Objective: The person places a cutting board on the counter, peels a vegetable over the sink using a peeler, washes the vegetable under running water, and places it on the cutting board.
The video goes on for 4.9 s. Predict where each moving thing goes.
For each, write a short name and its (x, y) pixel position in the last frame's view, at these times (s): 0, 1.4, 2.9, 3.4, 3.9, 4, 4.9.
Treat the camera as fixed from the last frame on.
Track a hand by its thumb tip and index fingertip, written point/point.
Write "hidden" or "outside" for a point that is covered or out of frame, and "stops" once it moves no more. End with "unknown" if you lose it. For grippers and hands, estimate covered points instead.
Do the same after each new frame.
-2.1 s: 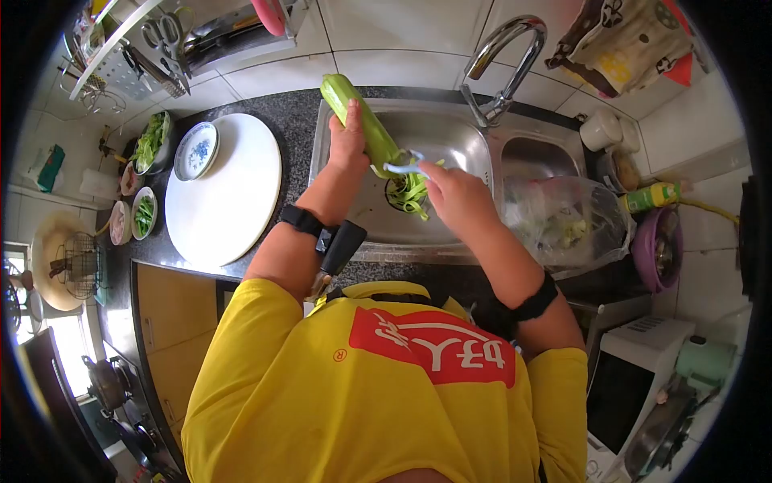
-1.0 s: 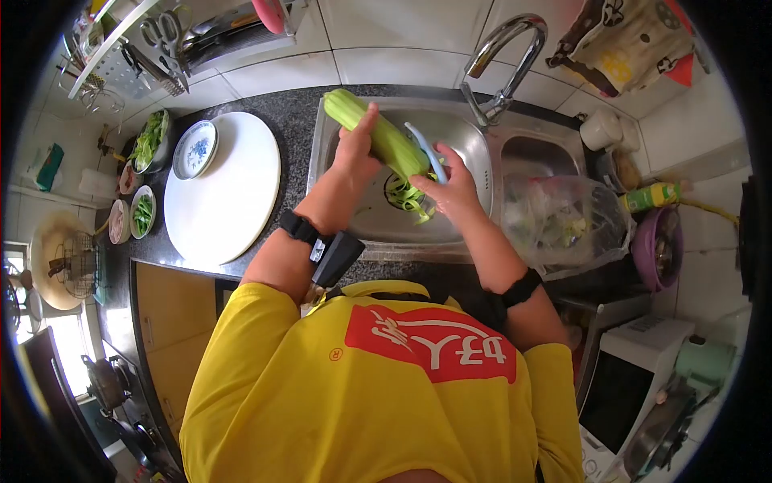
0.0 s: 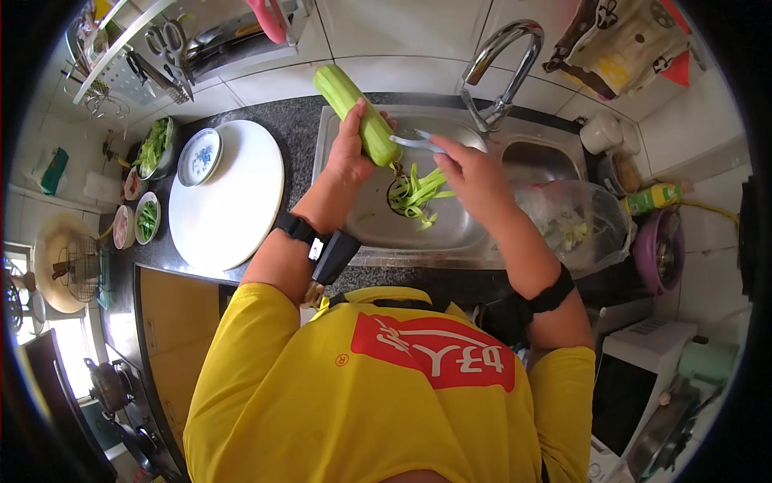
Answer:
green zucchini: (357, 115) (358, 120) (363, 115) (366, 115) (368, 114) (368, 115) (390, 123)
light blue peeler: (421, 144) (429, 156) (421, 158) (433, 165) (429, 171) (433, 160) (440, 150)
left hand: (359, 101)/(375, 109) (367, 117)/(364, 111) (359, 100)/(371, 105) (358, 99)/(367, 103) (372, 98)/(368, 101) (373, 99)/(364, 102) (402, 119)/(405, 119)
right hand: (438, 159)/(438, 141) (429, 169)/(436, 157) (438, 176)/(437, 162) (451, 185)/(449, 170) (446, 187)/(443, 171) (449, 179)/(447, 162) (430, 170)/(438, 153)

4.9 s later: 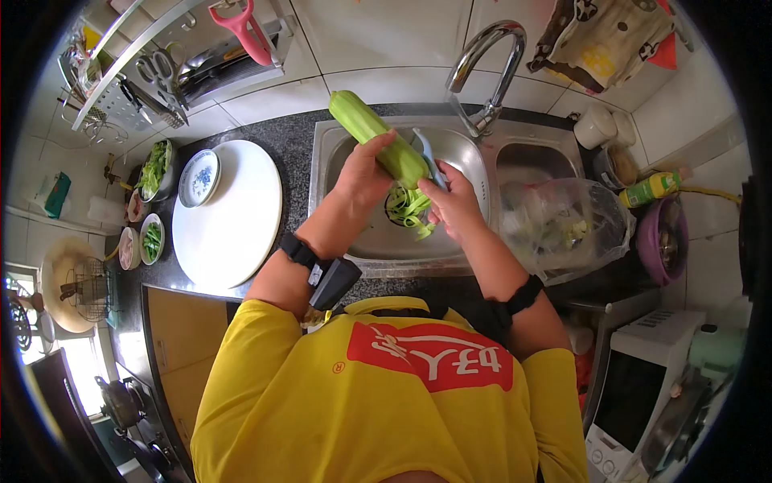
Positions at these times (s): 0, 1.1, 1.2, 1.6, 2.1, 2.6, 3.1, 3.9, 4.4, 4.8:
green zucchini: (378, 136) (356, 129) (356, 129) (362, 127) (370, 133) (365, 127) (353, 129) (358, 130) (368, 122) (365, 121)
light blue peeler: (429, 159) (409, 161) (410, 172) (410, 161) (429, 157) (421, 153) (413, 154) (419, 181) (438, 159) (413, 157)
left hand: (388, 132)/(392, 132) (359, 117)/(359, 122) (358, 117)/(355, 122) (370, 116)/(359, 118) (383, 123)/(377, 122) (382, 126)/(381, 122) (351, 116)/(360, 122) (367, 116)/(353, 121) (370, 119)/(372, 115) (371, 120)/(366, 117)
right hand: (420, 181)/(428, 162) (424, 177)/(421, 162) (427, 191)/(423, 174) (426, 182)/(422, 160) (418, 175)/(432, 154) (416, 170)/(413, 159) (430, 173)/(427, 154) (436, 197)/(432, 175) (451, 174)/(453, 166) (432, 175)/(432, 159)

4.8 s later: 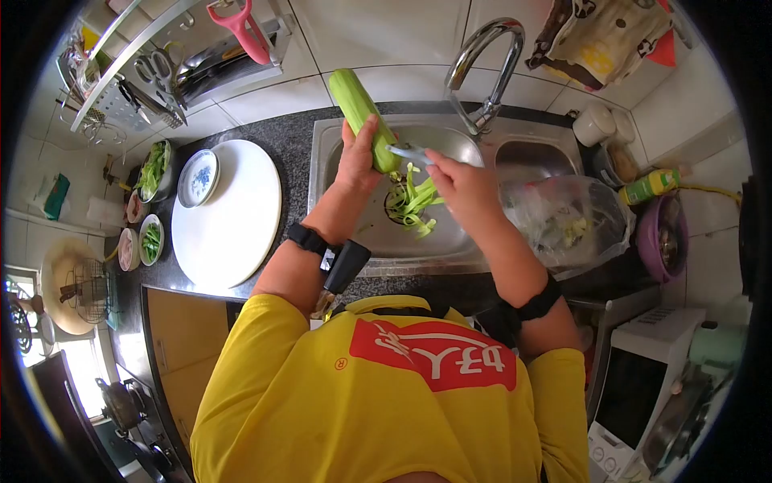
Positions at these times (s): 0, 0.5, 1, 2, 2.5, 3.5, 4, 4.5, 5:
green zucchini: (364, 120) (369, 119) (370, 118) (355, 127) (360, 130) (431, 166) (433, 164) (433, 153) (431, 154)
light blue peeler: (413, 155) (416, 154) (417, 154) (436, 184) (450, 164) (440, 220) stops
left hand: (370, 118)/(365, 116) (383, 116)/(361, 108) (387, 116)/(377, 114) (349, 126)/(360, 117) (338, 126)/(370, 118) (444, 166)/(440, 153) (446, 177)/(440, 150) (443, 180)/(433, 141) (424, 183)/(414, 166)
right hand: (432, 172)/(432, 156) (433, 173)/(432, 152) (434, 179)/(434, 151) (455, 198)/(447, 188) (455, 180)/(457, 166) (455, 114)/(462, 100) (424, 142)/(436, 128) (418, 149)/(437, 127) (438, 126)/(449, 123)

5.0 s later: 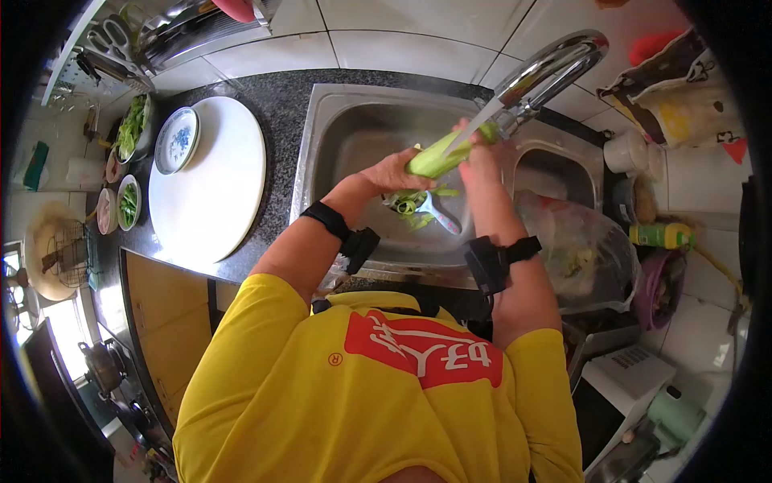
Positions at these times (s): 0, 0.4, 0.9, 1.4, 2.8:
green zucchini: (448, 152) (426, 166) (410, 175) (393, 168) (247, 197)
left hand: (433, 188)/(424, 159) (427, 184)/(417, 171) (430, 178)/(423, 167) (406, 161)/(399, 148) (258, 213)/(255, 178)
right hand: (464, 123)/(476, 119) (432, 130)/(454, 129) (447, 138)/(453, 124) (476, 100)/(471, 101) (443, 210)/(442, 198)

